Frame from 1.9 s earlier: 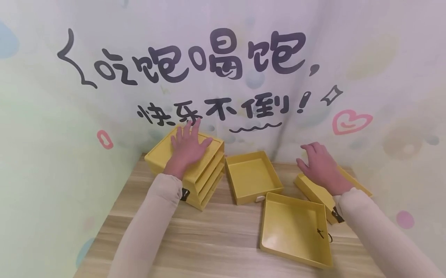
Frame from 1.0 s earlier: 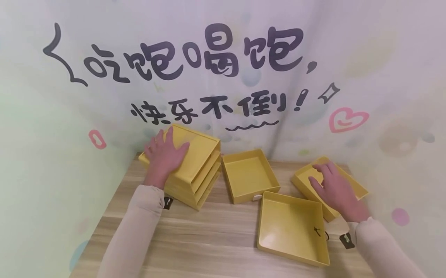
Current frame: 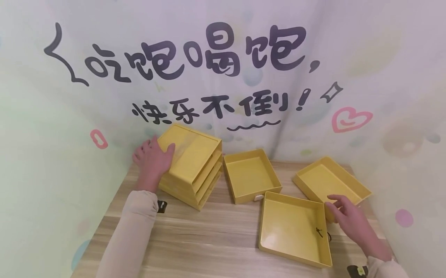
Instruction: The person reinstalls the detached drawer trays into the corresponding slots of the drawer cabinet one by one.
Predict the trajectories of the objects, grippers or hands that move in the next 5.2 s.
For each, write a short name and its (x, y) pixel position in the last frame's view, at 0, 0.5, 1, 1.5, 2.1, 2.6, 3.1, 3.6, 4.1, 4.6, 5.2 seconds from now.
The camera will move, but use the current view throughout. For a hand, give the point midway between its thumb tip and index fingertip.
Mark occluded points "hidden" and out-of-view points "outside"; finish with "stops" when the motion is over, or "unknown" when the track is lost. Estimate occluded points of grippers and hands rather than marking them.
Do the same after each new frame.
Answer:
right hand: (325, 200) (325, 215) (324, 221) (322, 232) (321, 234) (323, 232) (322, 234) stops

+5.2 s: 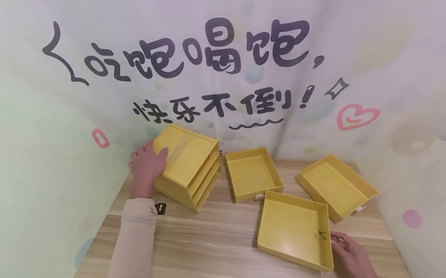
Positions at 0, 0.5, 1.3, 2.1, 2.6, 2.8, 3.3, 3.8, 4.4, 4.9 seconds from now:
yellow drawer with black loop: (295, 230) (296, 231) (284, 234) (259, 234) (243, 235) (239, 235) (231, 236) (228, 231) (225, 228) (223, 228)
right hand: (327, 237) (329, 237) (316, 238) (291, 235) (277, 236) (274, 237) (266, 239) (261, 237) (256, 238) (252, 239)

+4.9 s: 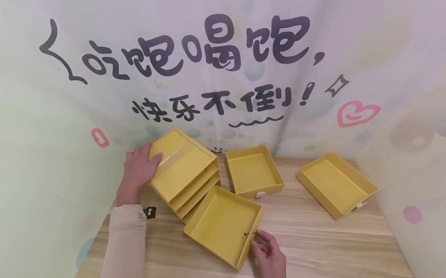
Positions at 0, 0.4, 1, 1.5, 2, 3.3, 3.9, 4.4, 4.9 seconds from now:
yellow drawer with black loop: (224, 226) (222, 227) (223, 226) (222, 224) (222, 224) (218, 221) (217, 220) (216, 219) (212, 214)
right hand: (253, 237) (249, 242) (250, 243) (248, 243) (247, 246) (242, 240) (239, 237) (238, 236) (234, 231)

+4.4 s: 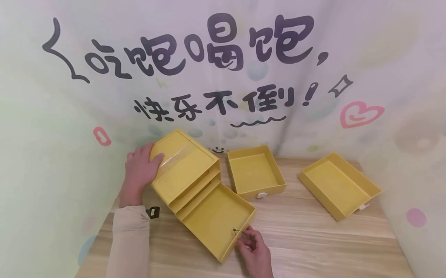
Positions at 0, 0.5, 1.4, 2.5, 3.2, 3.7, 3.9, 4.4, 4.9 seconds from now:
yellow drawer with black loop: (217, 219) (213, 214) (207, 210) (205, 209) (204, 207) (203, 206) stops
right hand: (239, 237) (235, 231) (228, 225) (226, 222) (220, 217) (217, 213) (215, 212) (212, 209) (210, 206)

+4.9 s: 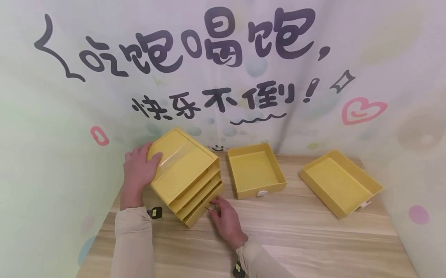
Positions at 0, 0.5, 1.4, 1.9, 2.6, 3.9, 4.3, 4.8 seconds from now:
right hand: (210, 206) (209, 204) (208, 202) (217, 200) (238, 200) (262, 194) stops

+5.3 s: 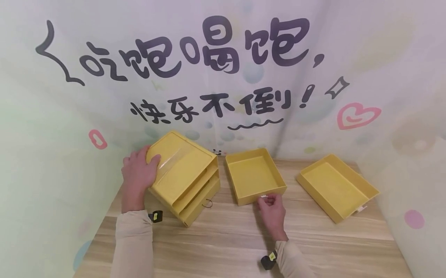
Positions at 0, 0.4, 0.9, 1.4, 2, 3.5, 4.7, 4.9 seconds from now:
yellow drawer with white tab: (255, 176) (256, 177) (257, 177) (260, 175) (258, 174) (246, 181) (237, 186) (236, 186)
right hand: (263, 197) (267, 196) (269, 194) (273, 193) (275, 194) (269, 198) (261, 196) (261, 193)

